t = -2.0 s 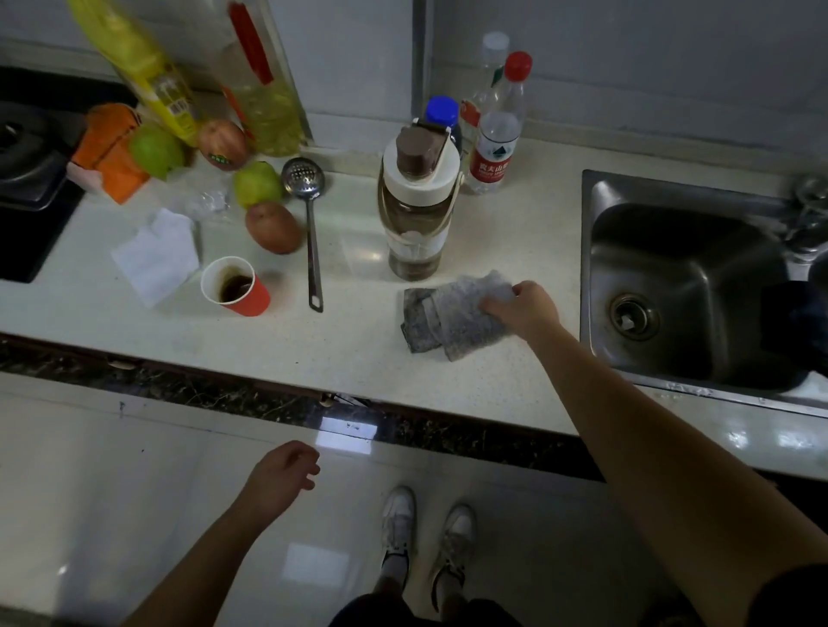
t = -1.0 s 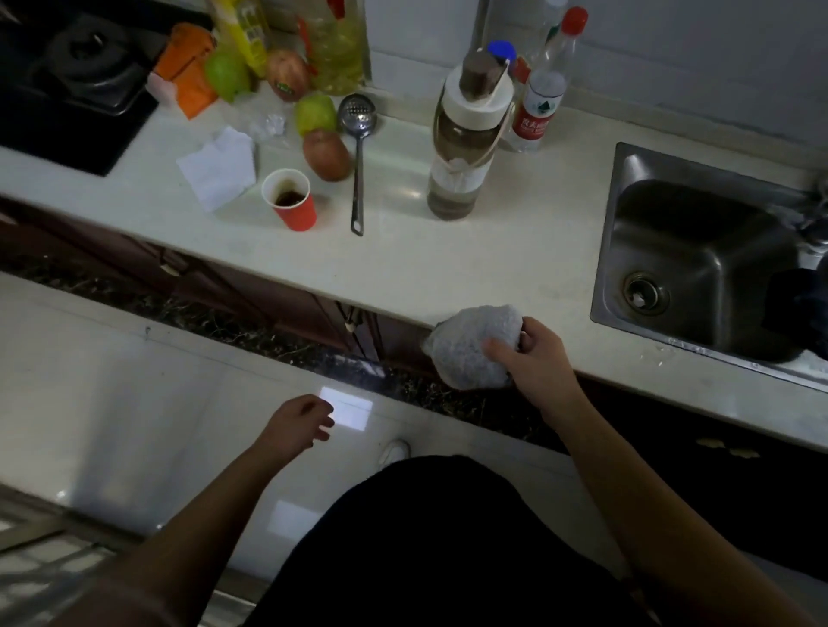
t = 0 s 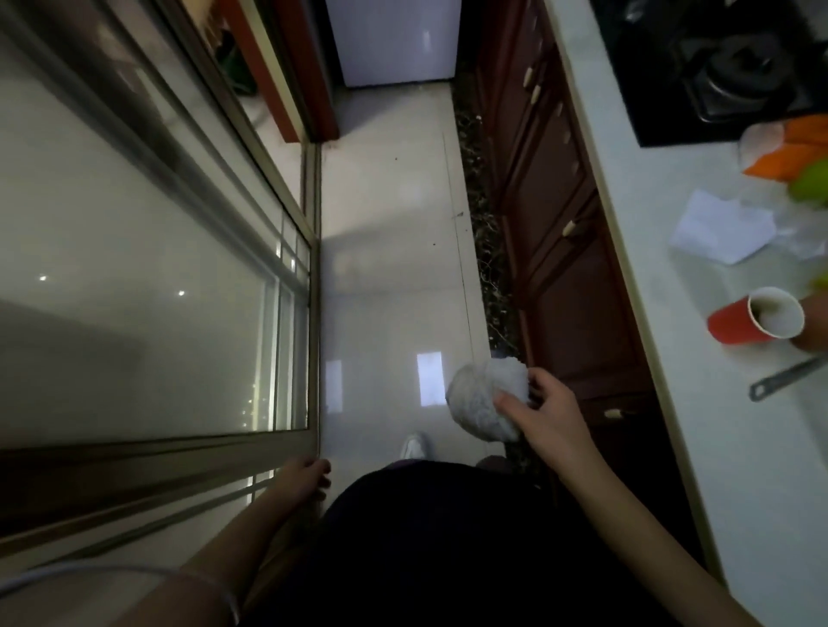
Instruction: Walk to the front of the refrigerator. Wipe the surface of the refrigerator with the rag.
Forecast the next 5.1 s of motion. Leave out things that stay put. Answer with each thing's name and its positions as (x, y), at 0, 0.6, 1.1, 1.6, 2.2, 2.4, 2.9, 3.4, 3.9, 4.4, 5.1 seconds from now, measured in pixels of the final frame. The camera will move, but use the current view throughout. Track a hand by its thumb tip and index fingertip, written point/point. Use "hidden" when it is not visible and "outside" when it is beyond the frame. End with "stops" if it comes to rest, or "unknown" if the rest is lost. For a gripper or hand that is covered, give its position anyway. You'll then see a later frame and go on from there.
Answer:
gray cleaning rag: (488, 398) (482, 174) (442, 49) outside outside outside outside outside outside outside outside
left hand: (321, 470)/(324, 481) (347, 277)/(353, 285) (343, 168)/(340, 174) (336, 55)/(336, 56) outside outside outside outside outside outside outside
right hand: (499, 396)/(506, 380) (488, 169)/(492, 153) (447, 45)/(449, 30) outside outside outside outside outside outside outside outside

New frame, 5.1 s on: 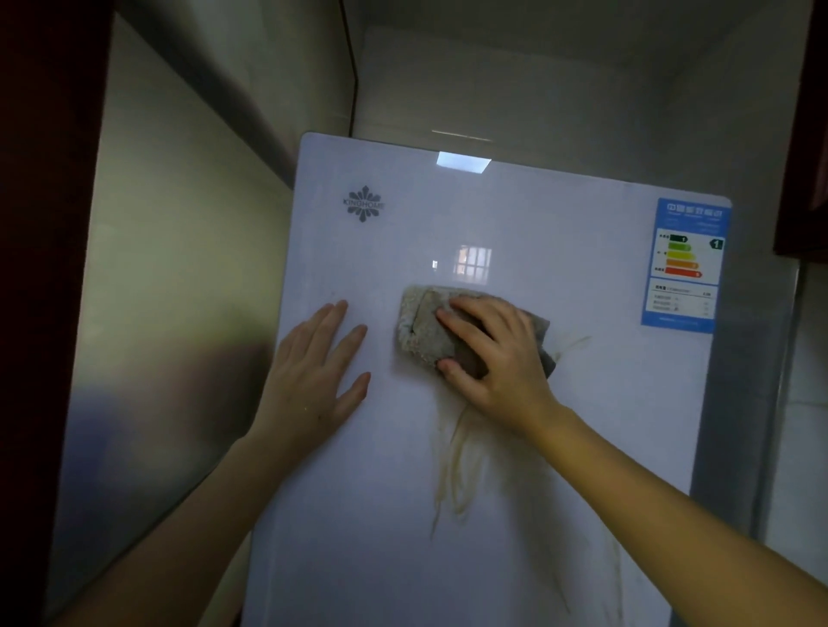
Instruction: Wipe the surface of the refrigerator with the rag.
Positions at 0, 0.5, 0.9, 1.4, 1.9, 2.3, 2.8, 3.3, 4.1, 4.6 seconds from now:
gray cleaning rag: (459, 332) (461, 265) (456, 385) (478, 354) (453, 333) (436, 365) (495, 384) (547, 391) (593, 358) (517, 407)
left hand: (362, 369)/(352, 325) (354, 363)/(344, 320) (355, 365)/(345, 321) (354, 367)/(345, 321) (353, 367)/(343, 321) (354, 368)/(344, 320) (363, 368)/(350, 320) (425, 370)/(415, 325) stops
right hand: (443, 354)/(447, 308) (443, 275)/(455, 232) (440, 398)/(437, 363) (461, 365)/(467, 328) (433, 345)/(445, 305) (420, 380)/(422, 343) (483, 394)/(482, 360) (530, 399)/(532, 360) (571, 374)/(592, 330) (499, 421)/(505, 380)

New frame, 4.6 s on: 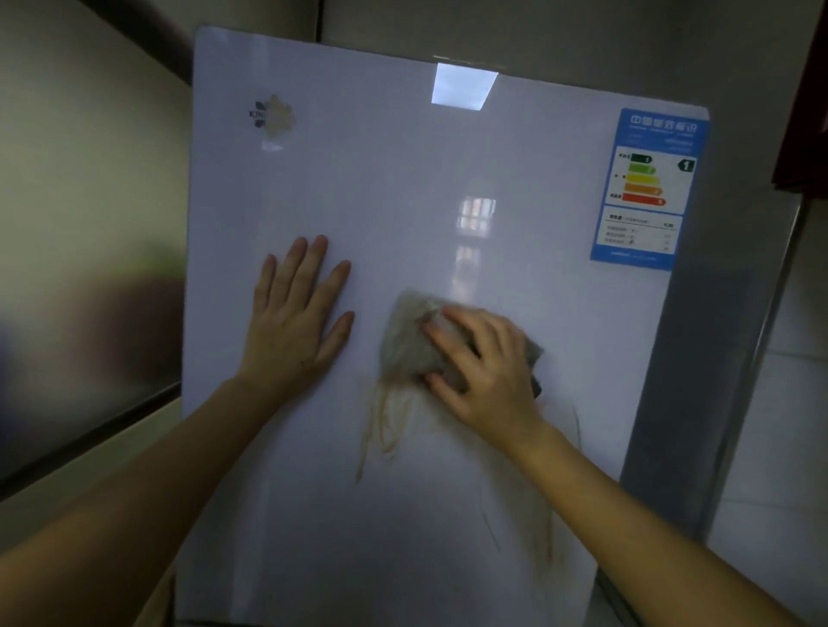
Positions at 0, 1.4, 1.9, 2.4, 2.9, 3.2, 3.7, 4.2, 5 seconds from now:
gray cleaning rag: (446, 346) (363, 423) (375, 400) (388, 409) (401, 424) (474, 407) (555, 398) (589, 400) (494, 476)
left hand: (345, 307)/(336, 258) (261, 395)/(246, 347) (261, 398)/(247, 348) (260, 396)/(246, 348) (263, 398)/(246, 347) (279, 400)/(259, 347) (393, 410)/(386, 359) (415, 414)/(408, 364) (415, 413)/(409, 363)
right hand: (428, 361)/(435, 318) (349, 435)/(343, 395) (365, 410)/(366, 371) (378, 424)/(387, 383) (389, 438)/(396, 398) (460, 427)/(486, 391) (538, 417)/(570, 383) (575, 418)/(610, 386) (478, 490)/(485, 447)

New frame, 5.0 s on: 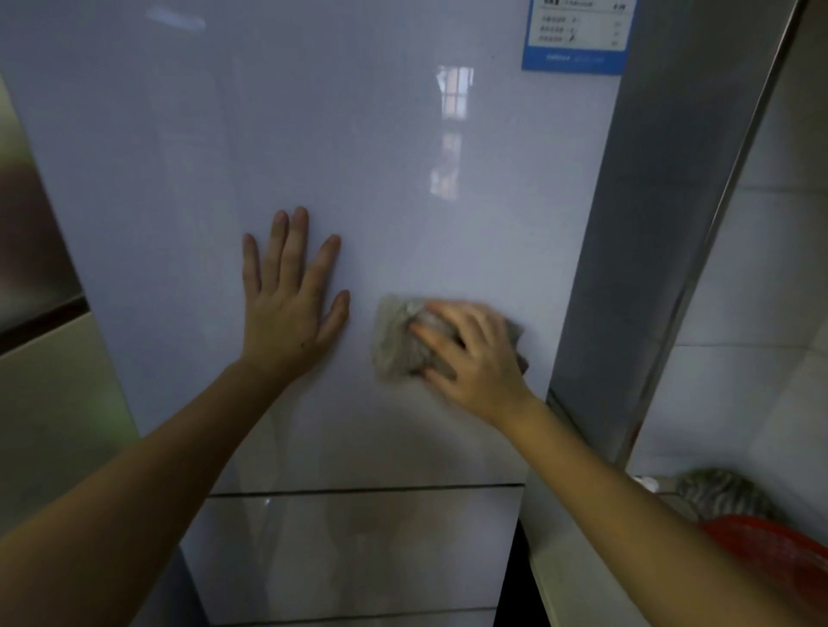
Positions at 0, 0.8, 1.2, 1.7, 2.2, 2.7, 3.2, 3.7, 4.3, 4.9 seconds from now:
gray cleaning rag: (433, 339) (518, 294) (500, 317) (525, 314) (496, 329) (516, 343) (522, 369) (521, 403) (508, 414) (378, 273)
left hand: (343, 285)/(326, 231) (342, 286)/(326, 231) (343, 284)/(324, 231) (341, 285)/(326, 233) (338, 286)/(324, 232) (339, 287)/(324, 234) (338, 289)/(324, 234) (340, 292)/(324, 234) (338, 294)/(322, 235) (221, 319)/(190, 269)
right hand: (420, 355)/(422, 312) (499, 306)/(529, 274) (485, 327)/(496, 294) (512, 305)/(537, 280) (479, 320)/(509, 296) (500, 330)/(533, 311) (510, 351)/(546, 336) (508, 388)/(542, 372) (495, 398)/(524, 381) (339, 270)/(360, 237)

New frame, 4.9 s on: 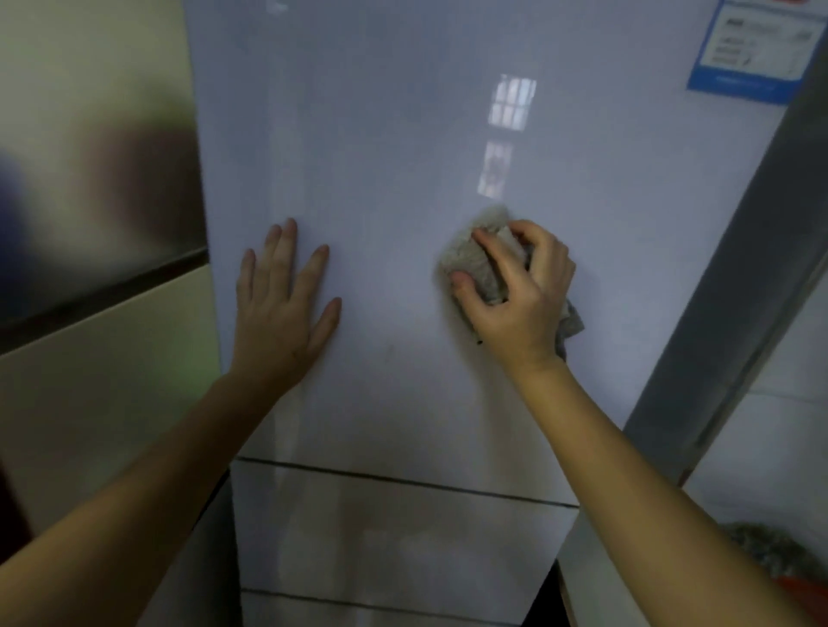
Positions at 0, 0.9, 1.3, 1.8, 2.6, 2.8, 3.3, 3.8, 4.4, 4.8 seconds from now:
gray cleaning rag: (498, 274) (428, 389) (410, 342) (416, 351) (519, 399) (547, 363) (491, 436) (491, 461) (508, 473) (435, 476)
left hand: (334, 296)/(314, 243) (318, 301)/(303, 251) (299, 330)/(281, 285) (311, 333)/(284, 287) (336, 345)/(312, 297) (336, 344)/(312, 295) (336, 350)/(311, 298) (339, 420)/(328, 378) (319, 439)/(305, 398) (313, 445)/(300, 406)
right hand: (460, 265)/(484, 236) (392, 408)/(389, 376) (376, 347)/(386, 314) (386, 357)/(394, 325) (501, 399)/(510, 367) (534, 346)/(549, 316) (463, 442)/(467, 408) (469, 460)/(483, 428) (495, 460)/(521, 438) (420, 466)/(430, 444)

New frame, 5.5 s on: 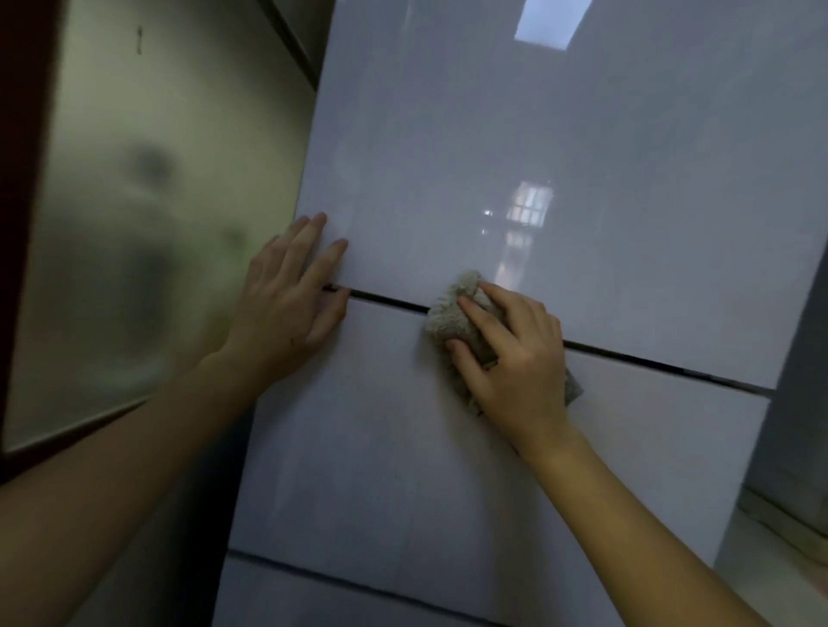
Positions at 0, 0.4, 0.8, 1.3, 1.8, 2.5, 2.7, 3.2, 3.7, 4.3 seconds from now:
gray cleaning rag: (484, 341) (462, 342) (376, 396) (383, 389) (497, 438) (567, 424) (529, 475) (551, 473) (623, 479) (466, 559)
left hand: (340, 286)/(333, 240) (305, 346)/(295, 298) (296, 366)/(289, 316) (299, 377)/(286, 325) (322, 397)/(325, 343) (394, 397)/(389, 341) (400, 399)/(389, 342) (399, 399)/(388, 342) (400, 400)/(388, 342) (343, 462)/(336, 411)
right hand: (456, 333)/(469, 299) (436, 331)/(452, 298) (344, 394)/(348, 359) (355, 389)/(356, 349) (480, 426)/(490, 389) (549, 407)/(569, 373) (505, 465)/(513, 428) (530, 459)/(535, 422) (601, 465)/(613, 426) (433, 561)/(435, 525)

